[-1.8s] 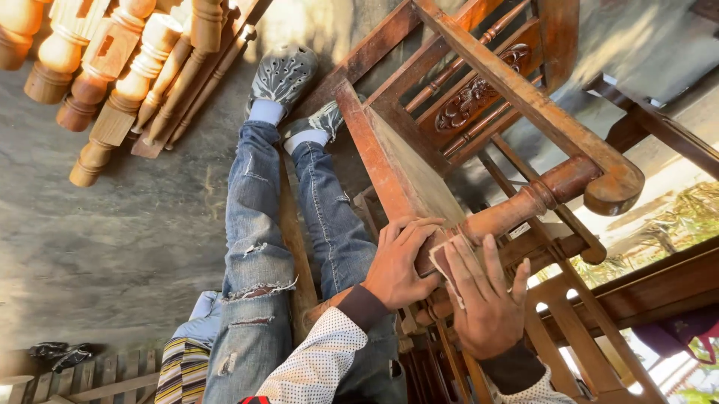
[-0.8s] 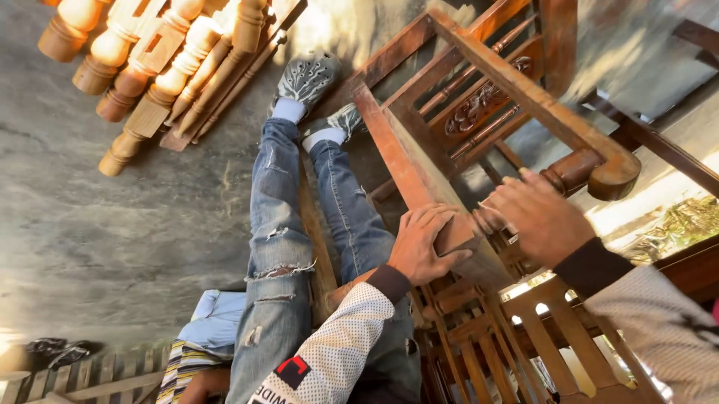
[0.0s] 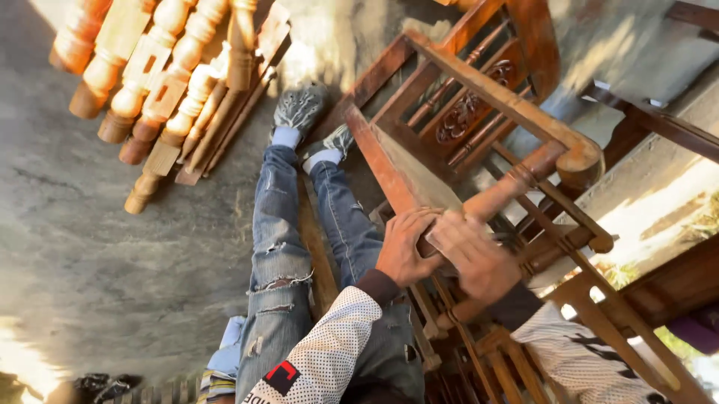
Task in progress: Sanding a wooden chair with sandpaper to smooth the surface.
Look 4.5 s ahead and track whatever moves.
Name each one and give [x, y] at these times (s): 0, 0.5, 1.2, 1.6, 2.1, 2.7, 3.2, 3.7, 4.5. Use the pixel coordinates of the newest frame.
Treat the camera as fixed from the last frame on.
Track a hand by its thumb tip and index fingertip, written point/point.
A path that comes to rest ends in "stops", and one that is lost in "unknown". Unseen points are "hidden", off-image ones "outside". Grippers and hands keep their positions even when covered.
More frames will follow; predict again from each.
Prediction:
carved wooden armchair: [455, 168] [457, 170] [478, 184] [484, 188] [484, 188] [494, 182] [503, 184] [495, 192] [510, 194]
folded brown sandpaper: [436, 233] [449, 226] [506, 220] [490, 202] [485, 181] hidden hidden hidden hidden
left hand: [449, 255]/[440, 218] [446, 254]/[429, 217] [492, 207]/[472, 218] [489, 183]/[476, 200] [499, 187]/[477, 155] [493, 178]/[449, 159] [496, 219]/[486, 200] [463, 191]/[473, 185] [463, 182]/[433, 172]
right hand: [458, 251]/[431, 228] [474, 232]/[452, 209] [502, 229]/[496, 209] [525, 202]/[499, 183] [485, 179]/[470, 201] [479, 232]/[478, 231] [470, 239]/[467, 232] [478, 267]/[466, 267] [478, 238]/[474, 233]

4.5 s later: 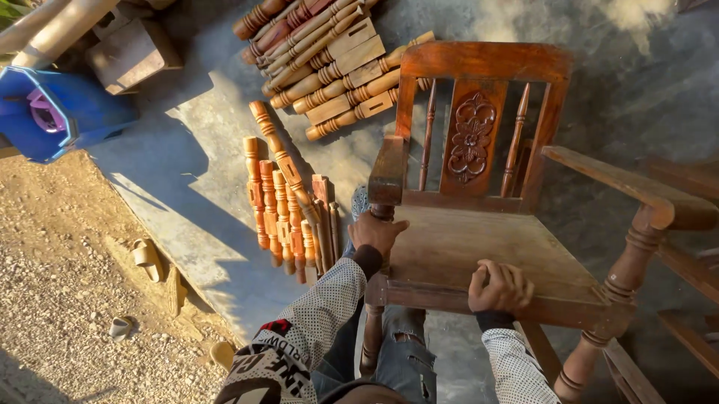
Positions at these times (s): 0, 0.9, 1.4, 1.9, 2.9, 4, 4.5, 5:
carved wooden armchair: [477, 213] [438, 197] [444, 203] [338, 202] [427, 220] [462, 180] [439, 181] [469, 182]
folded brown sandpaper: hidden hidden hidden [354, 300] [397, 256] [461, 230] [446, 239] [431, 247]
left hand: [410, 224]/[387, 226] [413, 260]/[430, 242] [390, 223]/[375, 232] [294, 290]/[344, 283] [393, 230]/[400, 248] [420, 227]/[433, 231] [407, 233]/[421, 244] [403, 232]/[411, 244]
right hand: [485, 268]/[479, 265] [486, 280]/[480, 277] [494, 274]/[493, 265] [380, 318]/[382, 312] [412, 257]/[386, 241] [475, 230]/[447, 218] unknown

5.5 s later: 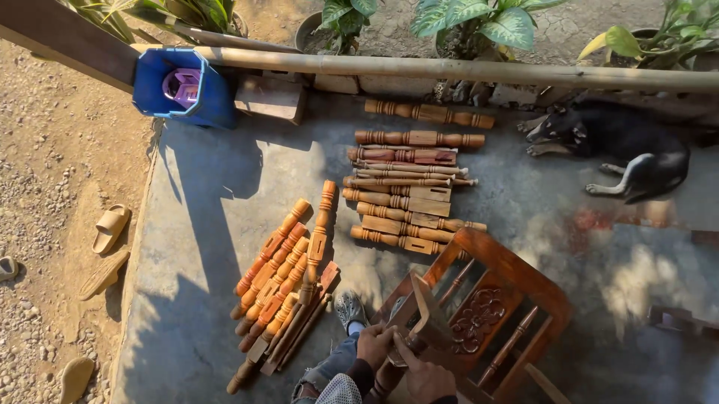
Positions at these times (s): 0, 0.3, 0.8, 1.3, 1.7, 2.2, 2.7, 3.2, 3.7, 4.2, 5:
carved wooden armchair: [466, 342] [461, 349] [447, 363] [441, 350] stops
folded brown sandpaper: [399, 350] [394, 348] [385, 336] [403, 375] [392, 342] [384, 339] [389, 344] [387, 353] [393, 349] [386, 350] [386, 351]
left hand: [393, 325]/[385, 341] [388, 328]/[386, 340] [378, 312]/[373, 331] [390, 336]/[389, 357] [383, 319]/[382, 335] [386, 317]/[378, 334] [394, 325]/[384, 335] [401, 344]/[386, 353] [401, 344]/[389, 349] [394, 338]/[382, 345] [399, 339]/[387, 350]
right hand: [418, 364]/[399, 332] [408, 365]/[393, 334] [402, 350]/[392, 328] [408, 379]/[401, 363] [404, 339]/[393, 350] [401, 332]/[387, 332] [408, 342]/[394, 340] [399, 339]/[387, 339] [400, 342]/[389, 346] [407, 348]/[395, 350] [395, 346]/[388, 343]

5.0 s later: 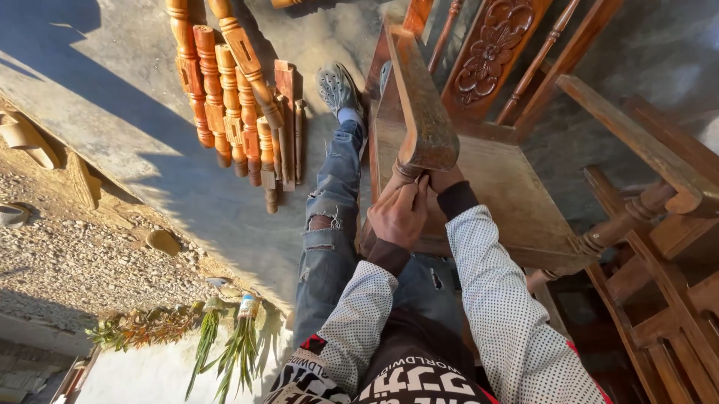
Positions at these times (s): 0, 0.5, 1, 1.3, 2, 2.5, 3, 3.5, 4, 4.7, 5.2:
folded brown sandpaper: [420, 186] [402, 188] [410, 193] [393, 185] [386, 182] [395, 179] [414, 203] [416, 189] [408, 189] [401, 194] [410, 182]
left hand: [425, 179]/[415, 200] [387, 167]/[386, 181] [390, 169]/[390, 189] [376, 164]/[377, 183] [372, 150]/[376, 171] [373, 144]/[378, 166] [399, 189]/[400, 207] [415, 179]/[407, 195] [415, 181]/[403, 196] [413, 181]/[409, 196] [402, 175]/[401, 190]
right hand: [432, 167]/[423, 166] [429, 175]/[415, 206] [431, 178]/[424, 206] [416, 174]/[412, 202] [401, 174]/[398, 203] [407, 169]/[404, 195] [437, 179]/[423, 195] [422, 168]/[419, 177] [421, 165]/[417, 170] [423, 168]/[417, 170] [434, 162]/[429, 171]

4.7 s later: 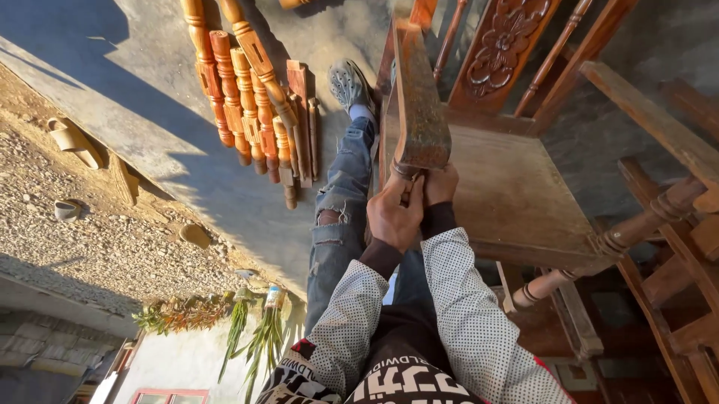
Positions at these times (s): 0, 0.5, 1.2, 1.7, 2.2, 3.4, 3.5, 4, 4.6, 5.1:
carved wooden armchair: [500, 144] [500, 144] [500, 144] [500, 144] [500, 144] [544, 158] [547, 156] [557, 162] stops
folded brown sandpaper: [411, 189] [418, 177] [411, 175] [409, 172] [403, 178] [379, 135] [391, 140] [403, 159] [409, 151] [397, 164]
left hand: [419, 178]/[415, 193] [407, 172]/[407, 187] [408, 177]/[407, 193] [403, 180]/[403, 195] [410, 181]/[406, 188] [425, 74]/[426, 78] [427, 75]/[428, 80] [431, 75]/[432, 80] [431, 73]/[431, 79] [425, 79]/[426, 80]
right hand: [438, 159]/[431, 162] [447, 155]/[440, 165] [432, 151]/[431, 159] [427, 153]/[418, 156] [414, 150]/[399, 158] [374, 133]/[371, 132] [386, 137]/[382, 146] [399, 147]/[396, 167] [403, 133]/[395, 155] [402, 146]/[394, 166]

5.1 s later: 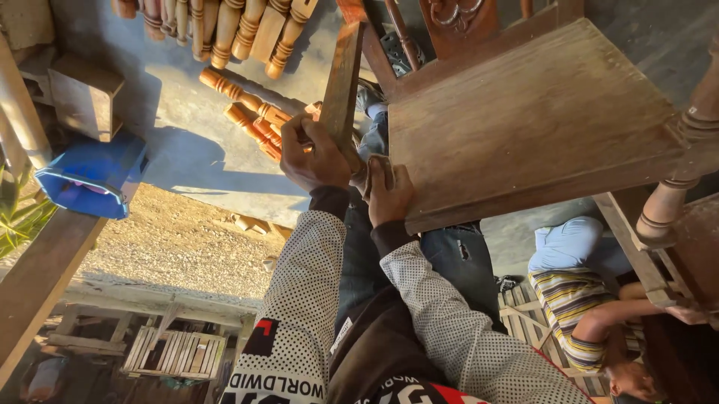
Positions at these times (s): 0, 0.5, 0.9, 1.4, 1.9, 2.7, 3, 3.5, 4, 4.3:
carved wooden armchair: [506, 84] [516, 94] [532, 103] [541, 112] [528, 88] [443, 63] [419, 68] [414, 66] [469, 84] [460, 92]
folded brown sandpaper: [380, 172] [367, 143] [355, 142] [407, 191] [374, 150] [370, 137] [366, 145] [384, 147] [528, 180] [585, 152]
left hand: [308, 119]/[313, 118] [310, 121]/[317, 119] [306, 125]/[314, 122] [305, 120]/[313, 118] [307, 113]/[315, 111] [301, 110]/[306, 110] [300, 110]/[305, 112] [301, 102]/[302, 101] [295, 102]/[294, 95] [272, 128]/[274, 131]
right hand: [373, 156]/[381, 174] [355, 151]/[360, 154] [348, 149]/[350, 154] [394, 182]/[400, 195] [375, 149]/[375, 164] [368, 139]/[372, 154] [358, 144]/[363, 167] [363, 148]/[371, 155] [513, 172]/[506, 161] [570, 159]/[561, 147]

